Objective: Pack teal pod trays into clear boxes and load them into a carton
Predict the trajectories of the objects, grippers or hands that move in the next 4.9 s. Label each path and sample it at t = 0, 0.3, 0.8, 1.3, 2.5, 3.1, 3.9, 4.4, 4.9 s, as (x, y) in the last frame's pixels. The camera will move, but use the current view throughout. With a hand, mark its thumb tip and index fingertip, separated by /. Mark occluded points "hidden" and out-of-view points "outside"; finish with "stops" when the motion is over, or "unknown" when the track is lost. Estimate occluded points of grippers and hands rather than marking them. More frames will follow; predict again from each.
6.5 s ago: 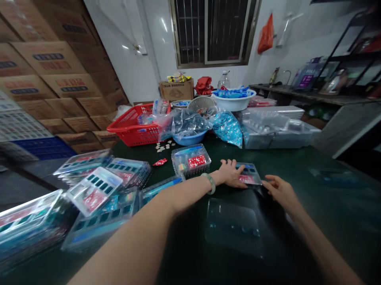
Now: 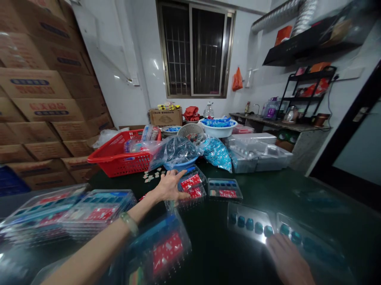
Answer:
clear box with red packet: (187, 184) (193, 187) outside outside outside outside outside outside outside
clear box with red packet: hidden (201, 184) (214, 210) (214, 210) (214, 210) (214, 210) (214, 210) (220, 213) (222, 213)
clear tray of teal pods: (251, 224) (251, 223) (253, 222) (266, 225) outside outside (250, 271) (269, 270) (269, 270)
clear tray of teal pods: (310, 245) (310, 245) (310, 245) (310, 245) (310, 245) (310, 245) (321, 251) (321, 247) (321, 244)
left hand: (189, 195)/(187, 170) (194, 206)/(195, 170) outside/(233, 262) outside/(236, 263) outside outside/(216, 257) outside/(262, 268) (214, 237)/(235, 206) (218, 229)/(232, 198)
right hand: (272, 248)/(265, 246) (270, 246)/(267, 245) (274, 242)/(272, 247) (285, 245)/(282, 248) outside outside (311, 271)/(307, 259) unknown

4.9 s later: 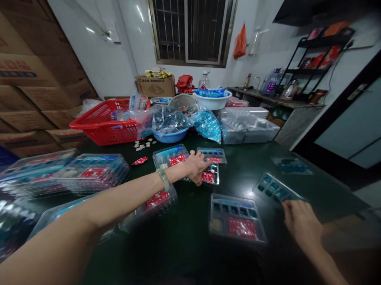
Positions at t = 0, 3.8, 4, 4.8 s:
clear box with red packet: (204, 173) (220, 175) (222, 178) (226, 178)
clear tray of teal pods: (277, 192) hidden hidden (199, 159)
right hand: (284, 204)/(286, 207) (210, 175)/(209, 177) (211, 178)/(211, 180) (215, 237)/(213, 211)

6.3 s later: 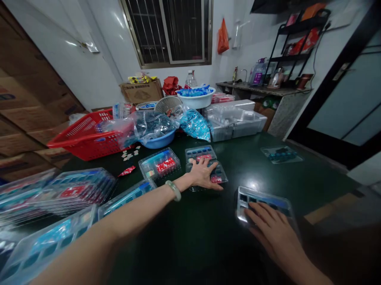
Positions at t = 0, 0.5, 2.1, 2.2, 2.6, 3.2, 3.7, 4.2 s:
clear tray of teal pods: (208, 172) hidden (232, 143) (230, 139) (202, 149) (203, 151) (204, 163) (207, 167)
right hand: (256, 224)/(246, 211) (256, 225)/(246, 212) (222, 153)/(220, 149) (223, 149)/(220, 146) (220, 153)/(215, 144) (221, 153)/(222, 146) (213, 155)/(215, 154) (215, 161)/(216, 158)

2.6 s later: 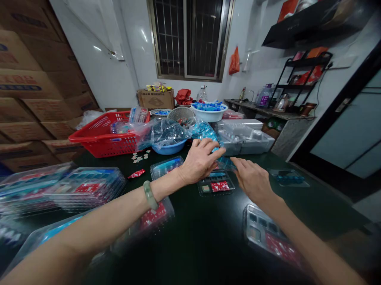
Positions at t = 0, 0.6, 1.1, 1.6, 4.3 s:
clear box with red packet: (215, 184) (215, 184) (215, 184) (215, 183) (245, 173)
clear tray of teal pods: (219, 162) (216, 164) (212, 175) (215, 180) (244, 169)
clear tray of teal pods: (290, 178) (290, 178) (290, 178) (290, 178) (263, 222)
left hand: (218, 161)/(225, 149) (208, 164)/(208, 164) (205, 175)/(201, 176) (220, 195)/(213, 177) (188, 185)/(190, 157)
right hand: (236, 168)/(231, 159) (235, 168)/(235, 162) (223, 168)/(224, 168) (224, 175)/(225, 172) (273, 244)/(269, 243)

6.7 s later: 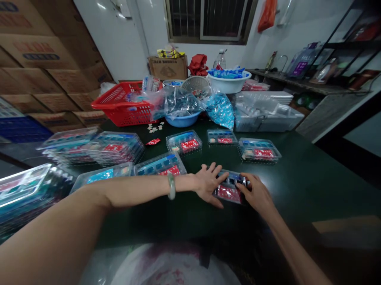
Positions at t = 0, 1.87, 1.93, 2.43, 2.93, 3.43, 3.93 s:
clear box with red packet and teal pods: (221, 138) (221, 138) (221, 138) (221, 138) (221, 136) (213, 150) (218, 153)
stack of clear boxes with red packets: (184, 143) (182, 137) (182, 136) (195, 124) (201, 126) (207, 128) (211, 139)
clear box with red packet: (227, 188) (257, 146) stops
clear tray of teal pods: (229, 181) (257, 141) stops
left hand: (226, 209)/(230, 173) (182, 135)/(181, 138) (183, 135)/(182, 138) (193, 120)/(195, 120) unknown
right hand: (240, 183)/(241, 175) (191, 141)/(191, 146) (192, 141)/(192, 145) (211, 134)/(212, 134) (214, 146)/(217, 136) (216, 161)/(214, 149) (225, 152)/(226, 153)

